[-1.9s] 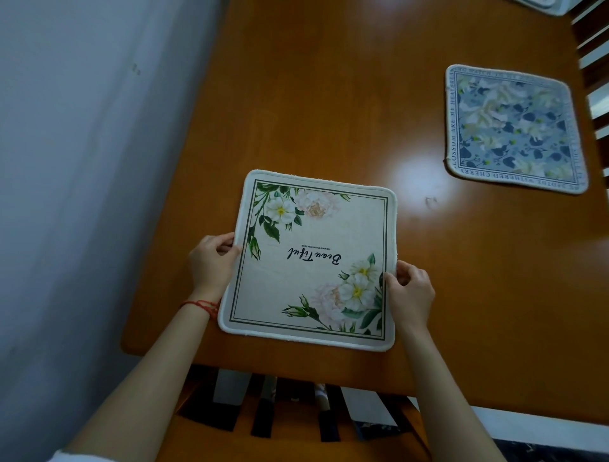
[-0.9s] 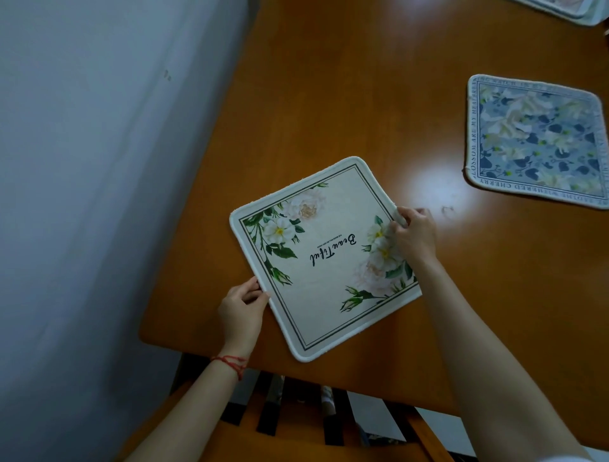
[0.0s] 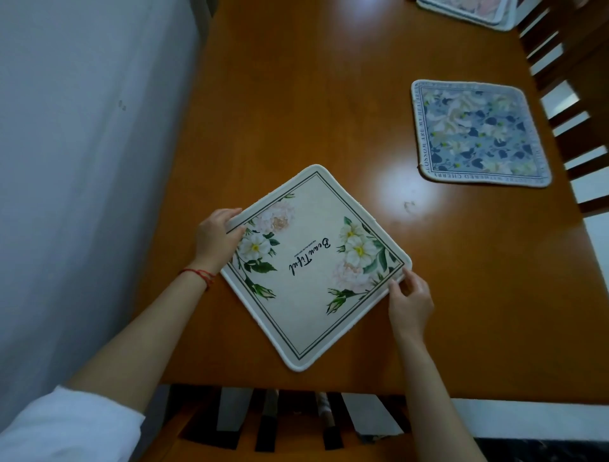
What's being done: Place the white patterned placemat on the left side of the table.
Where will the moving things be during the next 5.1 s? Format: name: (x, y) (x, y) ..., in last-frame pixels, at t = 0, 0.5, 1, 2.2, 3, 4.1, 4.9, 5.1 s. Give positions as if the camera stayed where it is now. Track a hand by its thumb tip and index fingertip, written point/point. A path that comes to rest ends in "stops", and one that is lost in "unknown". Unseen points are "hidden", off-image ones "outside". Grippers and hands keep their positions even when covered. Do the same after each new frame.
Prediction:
left hand: (243, 223)/(238, 207) (249, 220)/(245, 201) (239, 249)/(230, 233) (248, 283)/(236, 267) (257, 213)/(256, 197) (241, 250)/(236, 233) (237, 260)/(233, 242) (232, 268)/(226, 250)
right hand: (390, 281)/(403, 267) (377, 296)/(392, 281) (380, 258)/(396, 242) (369, 230)/(383, 212) (406, 282)/(424, 269) (394, 262)/(410, 246) (382, 265)/(397, 247) (376, 254)/(388, 235)

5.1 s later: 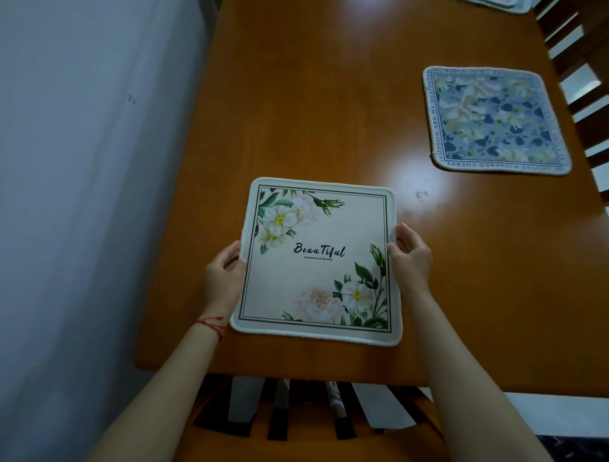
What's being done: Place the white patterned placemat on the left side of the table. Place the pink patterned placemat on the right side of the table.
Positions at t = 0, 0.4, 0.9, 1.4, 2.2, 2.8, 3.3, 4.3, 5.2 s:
white floral placemat with 'Beautiful' lettering: (319, 255) (318, 254) (318, 243) (319, 248) (319, 251) (320, 257) (320, 257) hidden hidden
left hand: (242, 258)/(236, 240) (240, 258)/(233, 240) (240, 245)/(234, 229) (242, 254)/(235, 238) (257, 259)/(253, 242) (373, 289)/(366, 260) (561, 411)/(552, 370) outside outside
right hand: (388, 244)/(400, 225) (389, 255)/(401, 237) (388, 247)/(398, 229) (391, 254)/(401, 236) (391, 261)/(402, 244) (468, 301)/(492, 279) outside outside outside

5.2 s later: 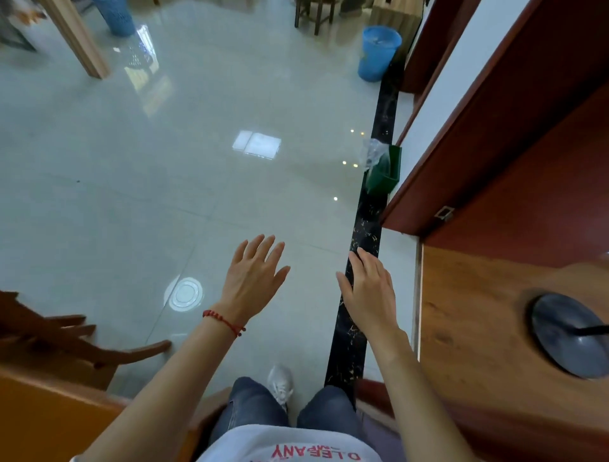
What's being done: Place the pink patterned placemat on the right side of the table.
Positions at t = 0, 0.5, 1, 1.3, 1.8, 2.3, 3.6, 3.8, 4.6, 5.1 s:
left hand: (284, 264)/(274, 249) (258, 182)/(247, 178) (201, 146)/(186, 150) (142, 156)/(126, 161) (38, 142)/(23, 153) outside outside outside outside outside
right hand: (341, 274)/(354, 255) (310, 175)/(316, 159) (244, 115)/(248, 118) (172, 112)/(180, 122) (69, 104)/(75, 104) outside outside outside outside outside

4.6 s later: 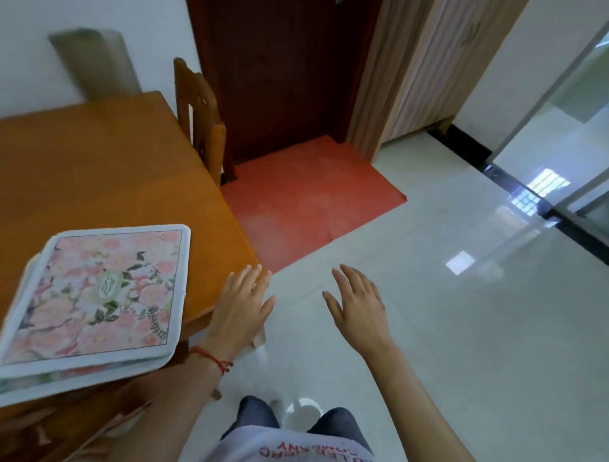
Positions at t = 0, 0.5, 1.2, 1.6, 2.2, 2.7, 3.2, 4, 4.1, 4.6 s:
pink floral placemat: (109, 287) (109, 287) (109, 287) (109, 287) (109, 287) (112, 291) (114, 292) (125, 269) (131, 266) (181, 229)
left hand: (274, 293)/(262, 287) (217, 269)/(204, 280) (169, 296)/(149, 308) (133, 303)/(115, 319) (96, 321)/(91, 344) (80, 339)/(69, 355) (81, 352)/(67, 365) (67, 325)/(53, 332) (71, 319)/(57, 324) (117, 258)/(105, 255)
right hand: (327, 281)/(334, 281) (251, 236)/(259, 238) (188, 247)/(185, 240) (147, 238)/(147, 235) (127, 234)/(116, 228) (124, 233)/(119, 228) (125, 234)/(125, 231) (153, 211)/(153, 210) (162, 208)/(161, 208) (225, 189)/(225, 188)

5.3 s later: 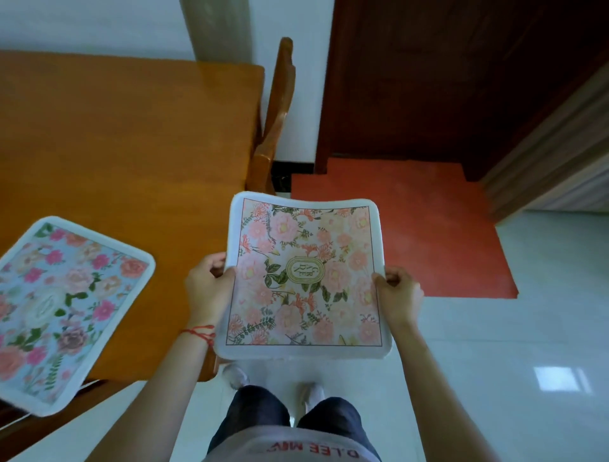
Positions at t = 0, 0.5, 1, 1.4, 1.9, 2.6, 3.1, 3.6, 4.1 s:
pink floral placemat: (304, 271) (373, 240) (390, 161) (392, 112) (375, 70) (277, 52) (226, 58) (197, 77) (176, 107)
left hand: (232, 266)/(230, 253) (302, 230)/(298, 216) (326, 153)/(324, 142) (331, 109)/(327, 99) (317, 80)/(310, 71) (227, 76)/(216, 70) (188, 92)/(174, 94) (177, 117)/(163, 123) (157, 149)/(147, 156)
right hand: (378, 274)/(378, 269) (444, 251)/(444, 247) (453, 171)/(452, 169) (450, 117)/(450, 114) (423, 61)/(422, 59) (315, 27)/(313, 25) (250, 25)/(247, 22) (209, 43)/(205, 43) (189, 72)/(188, 73)

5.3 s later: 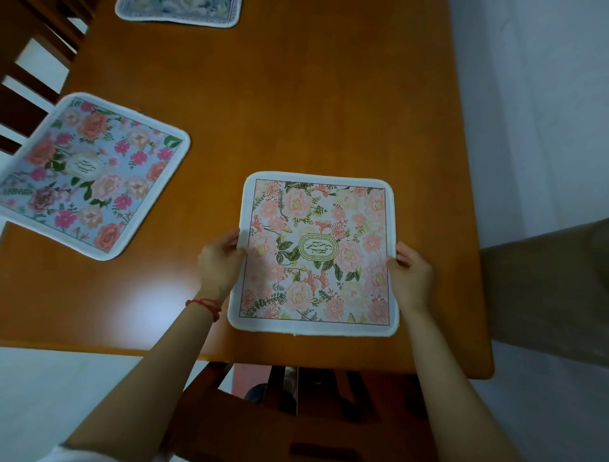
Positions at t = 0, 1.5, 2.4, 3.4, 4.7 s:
left hand: (242, 246)/(241, 229) (262, 194)/(268, 179) (240, 214)/(241, 200) (236, 247)/(237, 231) (236, 259)/(241, 241)
right hand: (391, 258)/(400, 243) (404, 294)/(414, 280) (394, 280)/(403, 261) (393, 255)/(401, 235) (394, 259)/(405, 239)

